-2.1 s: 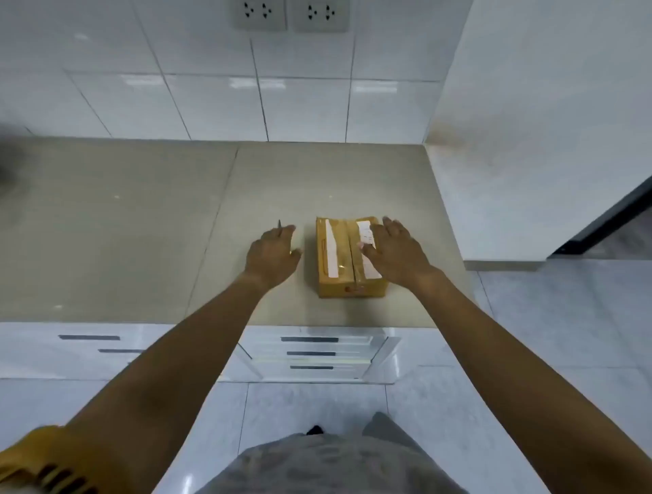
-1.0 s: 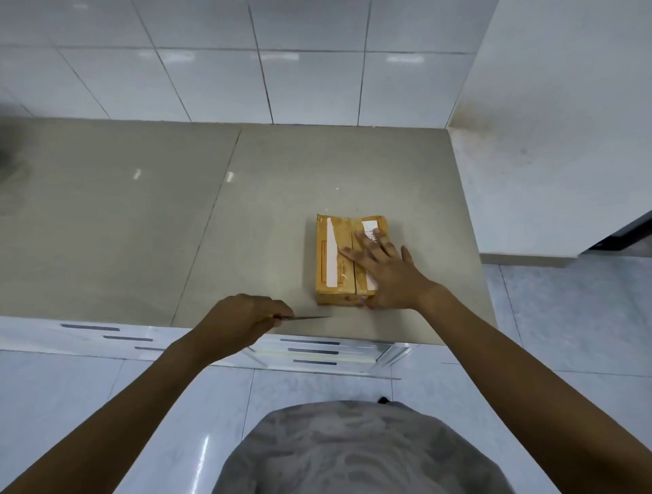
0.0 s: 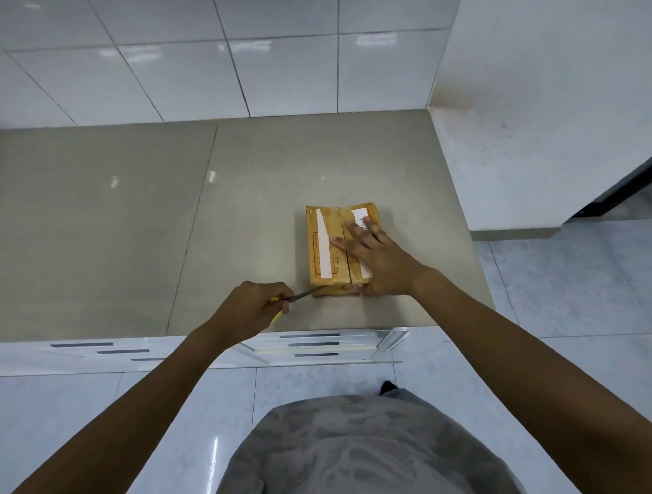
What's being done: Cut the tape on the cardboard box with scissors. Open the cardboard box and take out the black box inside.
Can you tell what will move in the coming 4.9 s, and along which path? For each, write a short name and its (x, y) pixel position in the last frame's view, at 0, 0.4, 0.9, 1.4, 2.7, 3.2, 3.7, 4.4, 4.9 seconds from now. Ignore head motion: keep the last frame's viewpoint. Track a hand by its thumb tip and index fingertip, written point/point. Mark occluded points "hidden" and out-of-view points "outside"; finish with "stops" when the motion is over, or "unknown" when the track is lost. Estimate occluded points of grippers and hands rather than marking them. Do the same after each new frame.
yellow-handled scissors: (287, 300) (303, 293) (311, 295) (287, 308) (311, 284) (280, 266) (276, 284) stops
brown cardboard box: (343, 249) (343, 249) (343, 249) (343, 249) (343, 249) (343, 249) (344, 249) (368, 257) (372, 262)
strip of clear tape: (344, 245) (344, 245) (344, 245) (344, 245) (344, 245) (344, 245) (344, 245) (365, 248) (385, 243)
left hand: (283, 298)/(292, 300) (299, 293)/(305, 291) (316, 296)/(319, 293) (288, 308)/(294, 309) (289, 293)/(305, 289) (258, 286)/(277, 266) (329, 268)/(316, 215) (366, 283)/(346, 212) (384, 290)/(359, 225)
right hand: (349, 288)/(337, 234) (350, 288)/(337, 234) (350, 289)/(336, 234) (351, 289)/(337, 233) (348, 289)/(337, 235) (352, 285)/(338, 257) (349, 280)/(340, 259) (372, 245)/(361, 232) (406, 215)/(386, 219)

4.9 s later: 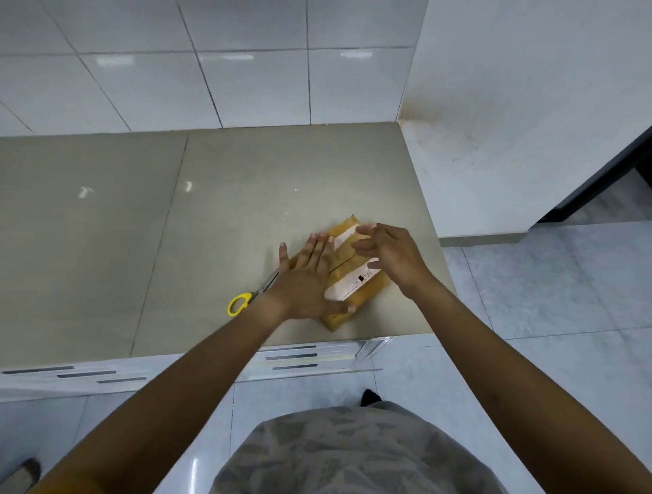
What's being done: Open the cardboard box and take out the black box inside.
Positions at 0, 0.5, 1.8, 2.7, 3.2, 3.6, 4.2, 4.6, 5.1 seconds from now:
brown cardboard box: (344, 273) (343, 268) (348, 266) (346, 268) (358, 261) (358, 261) (339, 259) (331, 273) (335, 274)
strip of clear tape: (356, 255) (374, 262) hidden hidden hidden hidden (460, 292) hidden hidden
left hand: (355, 302)/(330, 237) (347, 295)/(329, 239) (360, 299)/(355, 246) (352, 302)/(355, 251) (373, 297)/(364, 248) (375, 296)/(363, 246) (380, 272)/(346, 232) (328, 266)/(303, 235) (304, 268)/(306, 252)
right hand: (375, 227)/(355, 231) (407, 232)/(392, 236) (504, 268)/(491, 264) (554, 283)/(525, 282) (563, 268)/(541, 264) (431, 293)/(447, 285) (397, 281)/(406, 265) (344, 252)/(366, 235) (355, 259)/(379, 227)

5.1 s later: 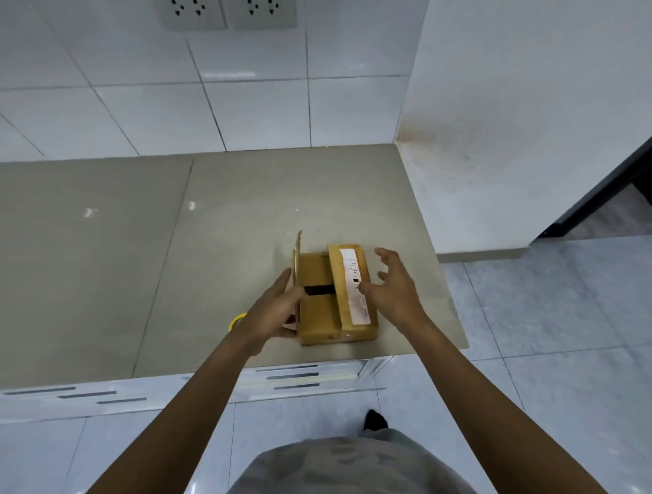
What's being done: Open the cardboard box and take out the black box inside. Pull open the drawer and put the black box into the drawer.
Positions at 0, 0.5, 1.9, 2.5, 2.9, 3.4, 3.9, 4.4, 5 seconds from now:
brown cardboard box: (335, 293) (335, 290) (341, 282) (342, 274) (340, 257) stops
small black box: hidden hidden (329, 246) (329, 246) (329, 246) (333, 247) (351, 274) (348, 326) (345, 325)
left hand: (304, 289)/(306, 272) (279, 300)/(283, 298) (342, 310)/(296, 252) (340, 321)/(302, 254) (338, 301)/(301, 243) (337, 298)/(302, 242) (340, 307)/(303, 243) (267, 319)/(262, 314) (266, 366)/(297, 369)
right hand: (355, 278)/(378, 246) (396, 276)/(403, 257) (357, 271)/(348, 254) (346, 260)/(343, 221) (343, 251)/(333, 217) (342, 253)/(345, 225) (358, 290)/(362, 264) (364, 342)/(359, 315) (356, 337)/(360, 309)

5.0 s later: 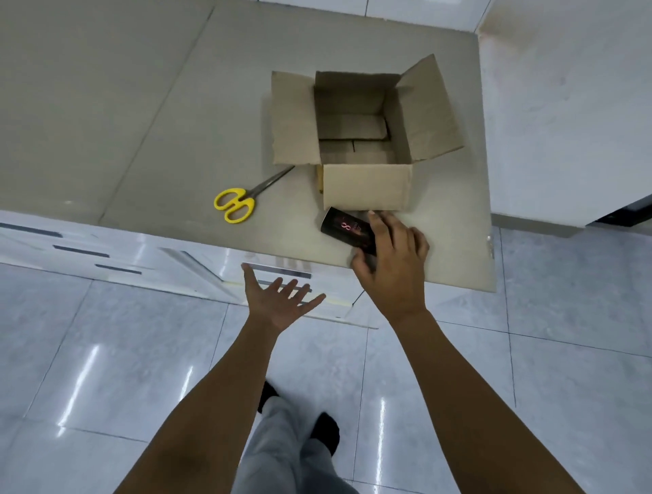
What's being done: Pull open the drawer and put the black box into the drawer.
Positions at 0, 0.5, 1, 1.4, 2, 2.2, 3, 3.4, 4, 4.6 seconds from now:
small black box: (350, 230) (352, 231) (349, 234) (277, 311) (306, 314) (304, 318) (309, 324) (309, 324) hidden hidden
white drawer: (277, 271) (275, 281) (261, 324) (257, 333) (258, 332) (258, 333) (260, 330) (269, 302) (274, 285) (278, 282)
left hand: (251, 256)/(287, 274) (250, 265)/(289, 275) (243, 324)/(278, 336) (238, 335)/(270, 345) (236, 337)/(273, 345) (239, 341)/(245, 348) (278, 419)/(279, 387) (289, 387)/(286, 361) (291, 356)/(290, 331) (281, 309)/(281, 268)
right hand: (361, 246)/(374, 215) (362, 246)/(375, 217) (368, 251)/(374, 225) (298, 317)/(290, 292) (322, 318)/(318, 304) (308, 315)/(308, 295) (308, 284)/(326, 238) (304, 287)/(326, 238) (304, 290)/(327, 236) (309, 283)/(323, 233)

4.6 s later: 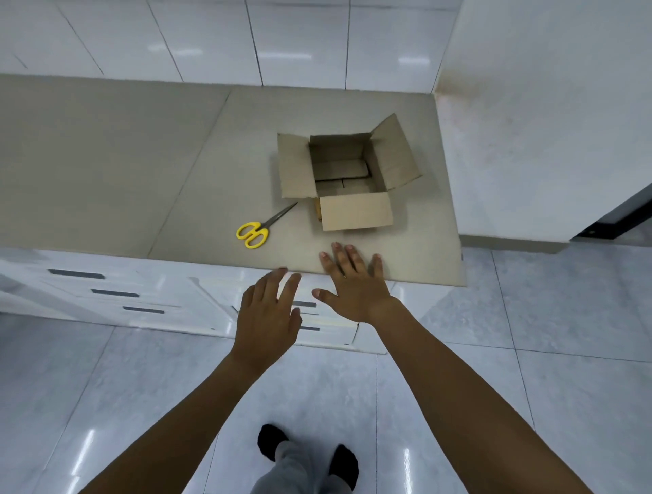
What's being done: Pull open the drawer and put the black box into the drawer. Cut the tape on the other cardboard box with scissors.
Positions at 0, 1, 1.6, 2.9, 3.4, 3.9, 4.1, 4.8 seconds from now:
yellow-handled scissors: (264, 226) (264, 226) (264, 226) (270, 213) (242, 199) (273, 122) (285, 125) (300, 104)
brown cardboard box: (346, 175) (342, 176) (346, 168) (320, 169) (339, 174) (339, 177) stops
strip of clear tape: hidden hidden hidden (309, 184) (336, 190) stops
left hand: (294, 310)/(292, 278) (293, 341)/(302, 266) (299, 244)/(286, 198) (270, 241)/(266, 224) (238, 208)/(238, 202) (270, 151)/(290, 136) (279, 156)/(300, 141) (310, 145)/(321, 131)
right hand: (315, 288)/(323, 250) (352, 230)/(349, 186) (353, 150)/(357, 163) (322, 160)/(324, 120) (356, 183)/(343, 120) (358, 188)/(340, 120) stops

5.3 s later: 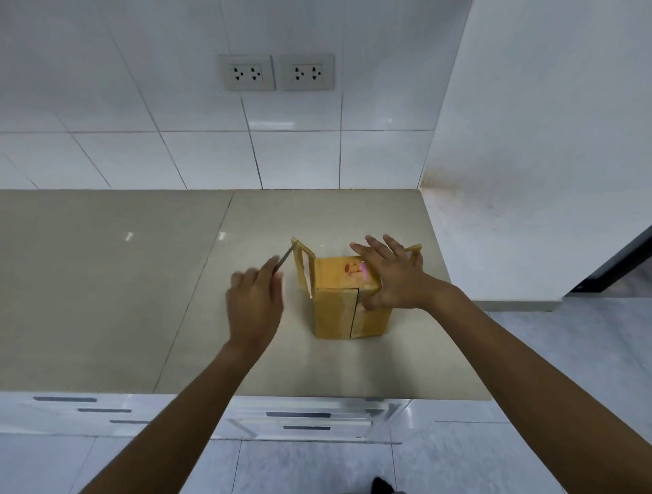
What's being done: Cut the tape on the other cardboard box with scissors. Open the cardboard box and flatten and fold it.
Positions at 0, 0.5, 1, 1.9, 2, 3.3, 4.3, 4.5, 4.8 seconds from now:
yellow-handled scissors: (279, 264) (279, 306) (279, 359) stops
brown cardboard box: (352, 295) (355, 294) (355, 291) (360, 289) (360, 289) (325, 320) (320, 320) stops
strip of clear tape: (354, 313) (355, 314) (355, 303) (365, 308) (367, 317) (418, 270) (454, 216) (461, 224) (474, 258)
left hand: (279, 273)/(275, 261) (309, 321)/(304, 276) (332, 284)/(356, 257) (375, 283)/(370, 249) (374, 284)/(371, 248) (298, 291)/(291, 312) (294, 288)/(284, 307) stops
right hand: (357, 309)/(352, 243) (364, 293)/(366, 278) (369, 284)/(372, 287) (376, 308)/(379, 302) (376, 317)/(380, 314) (481, 233)/(469, 222) (440, 231)/(470, 205) (447, 244)/(470, 227) (464, 274)/(482, 269)

